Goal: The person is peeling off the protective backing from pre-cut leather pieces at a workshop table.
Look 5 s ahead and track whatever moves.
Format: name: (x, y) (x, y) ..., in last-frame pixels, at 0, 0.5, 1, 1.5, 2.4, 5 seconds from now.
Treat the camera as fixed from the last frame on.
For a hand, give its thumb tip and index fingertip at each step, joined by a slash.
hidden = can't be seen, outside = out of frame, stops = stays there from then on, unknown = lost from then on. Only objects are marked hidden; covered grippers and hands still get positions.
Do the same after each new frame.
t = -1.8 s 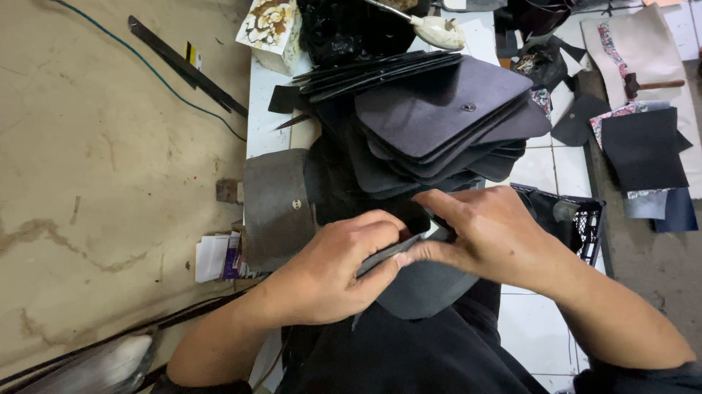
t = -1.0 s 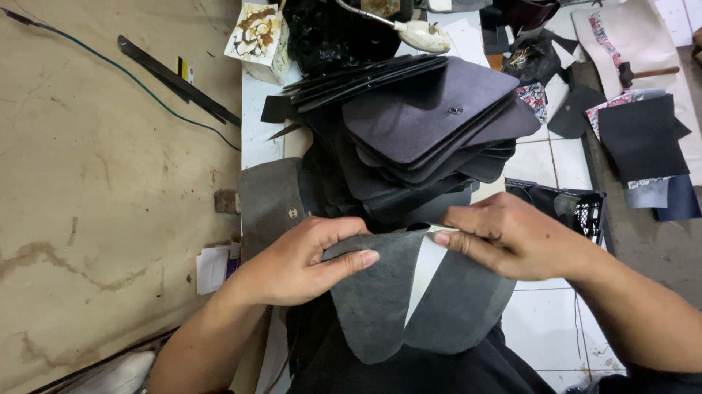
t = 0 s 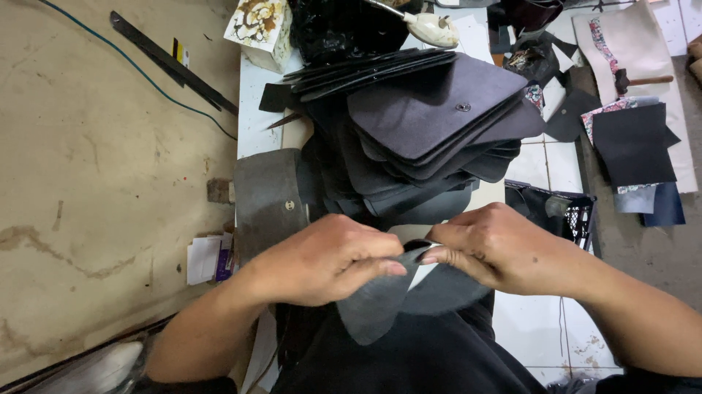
grey leather flap with snap: (375, 293) (348, 270) (391, 270) (373, 305) (384, 251) (279, 211)
grey and white backing sheet: (444, 279) (450, 265) (448, 242) (475, 274) (535, 251) outside
left hand: (402, 273)/(372, 274) (328, 245)/(289, 250) (407, 260)/(369, 259) (371, 293)/(329, 289) (393, 208)/(358, 223) (268, 192)/(237, 179)
right hand: (429, 265)/(451, 263) (479, 226)/(516, 244) (464, 239)/(466, 239) (501, 262)/(514, 268) (584, 263)/(579, 236) outside

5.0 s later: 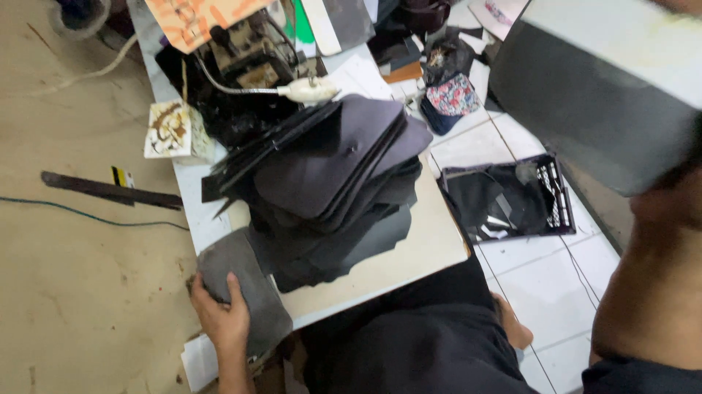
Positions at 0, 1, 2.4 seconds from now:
grey and white backing sheet: (598, 93) (336, 13) hidden
left hand: (228, 277)/(197, 276) (230, 281)/(200, 282) (227, 294)/(183, 281)
right hand: (694, 133)/(688, 103) (358, 18)/(372, 3) (307, 219)/(278, 189)

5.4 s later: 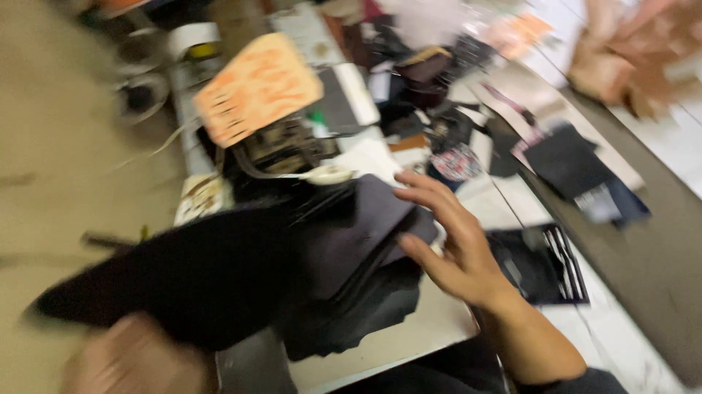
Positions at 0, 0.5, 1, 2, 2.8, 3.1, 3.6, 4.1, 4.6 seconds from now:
black leather piece with embossed logo: hidden (314, 260) (285, 255) (298, 252) (262, 272) (165, 227) (259, 249) (270, 248) (269, 249)
right hand: (402, 243)/(394, 193) (351, 236)/(350, 197) (338, 238)/(330, 206) (345, 237)/(344, 220) (341, 299)/(322, 286) (301, 338)/(267, 259) (317, 255)/(308, 240) (334, 259)/(326, 248) (330, 266)/(328, 266)

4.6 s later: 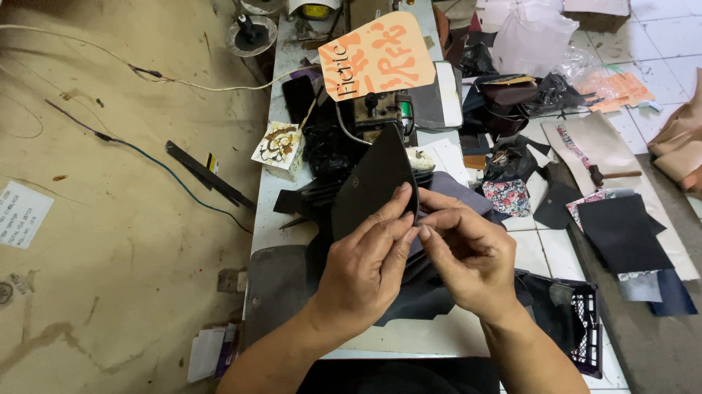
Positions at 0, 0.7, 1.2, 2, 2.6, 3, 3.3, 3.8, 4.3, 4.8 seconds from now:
black leather piece with embossed logo: (376, 197) (377, 197) (375, 201) (379, 236) (377, 242) (376, 243) (367, 243) (369, 253) (384, 275) (365, 196)
left hand: (413, 235)/(413, 219) (409, 234)/(412, 218) (401, 228)/(406, 219) (372, 162)/(362, 163) (394, 239)/(388, 239) (394, 247)/(391, 243) (393, 253)/(389, 255) (392, 261)/(388, 249) (393, 252)/(367, 236) (390, 256)/(378, 232)
right hand: (424, 231)/(421, 231) (422, 231)/(420, 227) (419, 225)/(418, 221) (403, 243)/(400, 234) (408, 245)/(404, 241) (406, 252)/(404, 249) (401, 256)/(400, 256) (401, 246)/(399, 248) (416, 290)/(410, 256) (400, 256)/(390, 229)

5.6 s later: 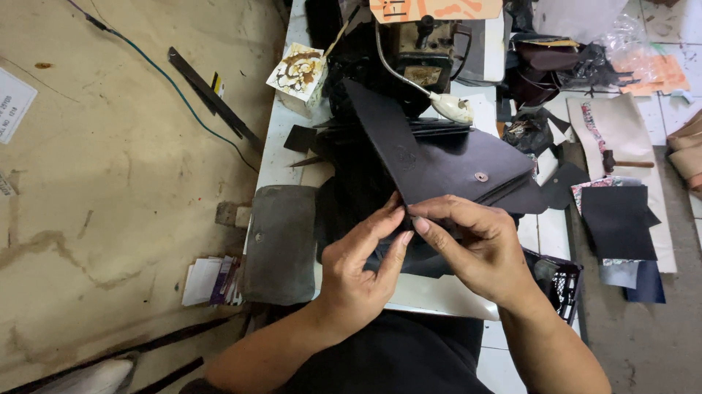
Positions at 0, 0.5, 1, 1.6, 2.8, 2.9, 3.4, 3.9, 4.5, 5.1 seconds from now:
black leather piece with embossed logo: (393, 155) (395, 151) (392, 163) (400, 163) (403, 169) (401, 173) (396, 155) (408, 159) (408, 141) (419, 162)
left hand: (406, 236)/(403, 211) (407, 234)/(408, 215) (399, 232)/(397, 225) (397, 234)/(396, 230) (392, 230)/(387, 225) (388, 216)/(377, 204) (390, 216)/(380, 216) (369, 209)/(376, 177) (432, 194)/(416, 155) (431, 189)/(433, 182)
right hand: (418, 226)/(407, 213) (422, 218)/(413, 217) (411, 231)/(408, 226) (407, 234)/(406, 230) (394, 250)/(402, 230) (396, 248)/(399, 234) (403, 229)/(409, 203) (437, 194)/(450, 160) (443, 197)/(445, 176) (437, 206)/(438, 178)

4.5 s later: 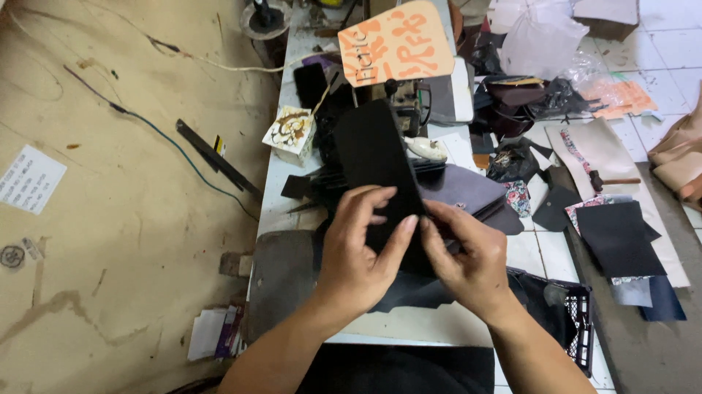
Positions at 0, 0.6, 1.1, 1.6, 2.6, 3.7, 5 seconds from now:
black leather piece with embossed logo: (384, 181) (397, 198) (400, 197) (406, 206) (408, 187) (406, 191) (399, 192)
left hand: (408, 224)/(391, 192) (408, 220)/(410, 214) (420, 262)/(428, 212) (371, 219)/(354, 195) (390, 252)/(388, 203) (391, 260)/(402, 234) (379, 249)/(379, 248)
right hand: (422, 226)/(421, 208) (418, 235)/(415, 210) (432, 222)/(442, 182) (457, 219)/(448, 216) (399, 224)/(400, 205) (415, 233)/(411, 236) (388, 251)/(387, 250)

